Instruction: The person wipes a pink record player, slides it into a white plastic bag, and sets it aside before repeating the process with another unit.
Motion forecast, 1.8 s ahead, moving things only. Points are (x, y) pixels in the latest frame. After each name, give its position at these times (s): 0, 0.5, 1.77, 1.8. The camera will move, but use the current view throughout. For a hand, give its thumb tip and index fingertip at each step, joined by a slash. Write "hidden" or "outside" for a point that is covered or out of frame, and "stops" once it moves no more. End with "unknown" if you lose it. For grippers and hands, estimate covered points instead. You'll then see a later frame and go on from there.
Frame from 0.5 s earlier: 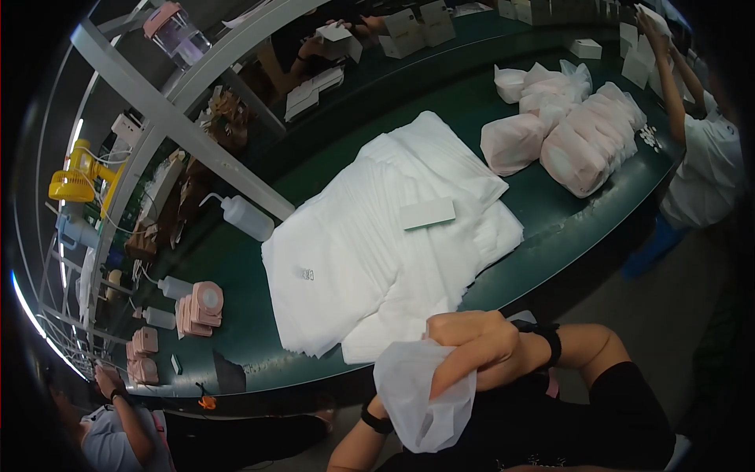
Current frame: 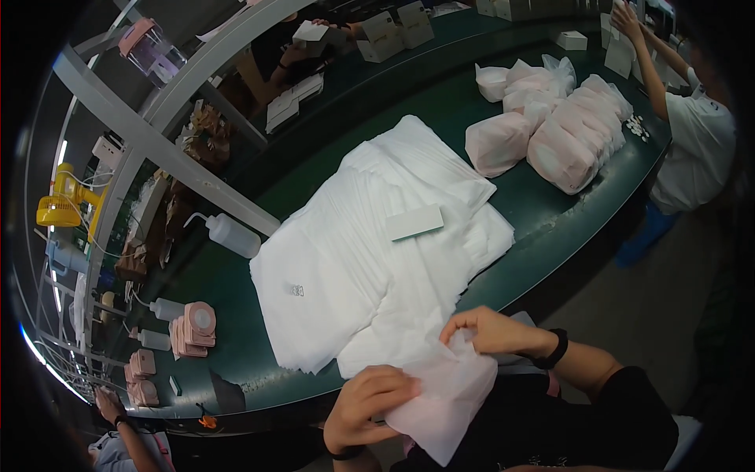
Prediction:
pink record player in white plastic bag: (442, 398) (491, 278) (552, 175) (552, 175)
left hand: (412, 415)/(398, 373) (419, 381)/(400, 322) (216, 459)/(229, 456) (211, 464)/(225, 459)
right hand: (453, 347)/(443, 339) (508, 293)/(507, 250) (576, 229)/(580, 218) (578, 229)/(581, 218)

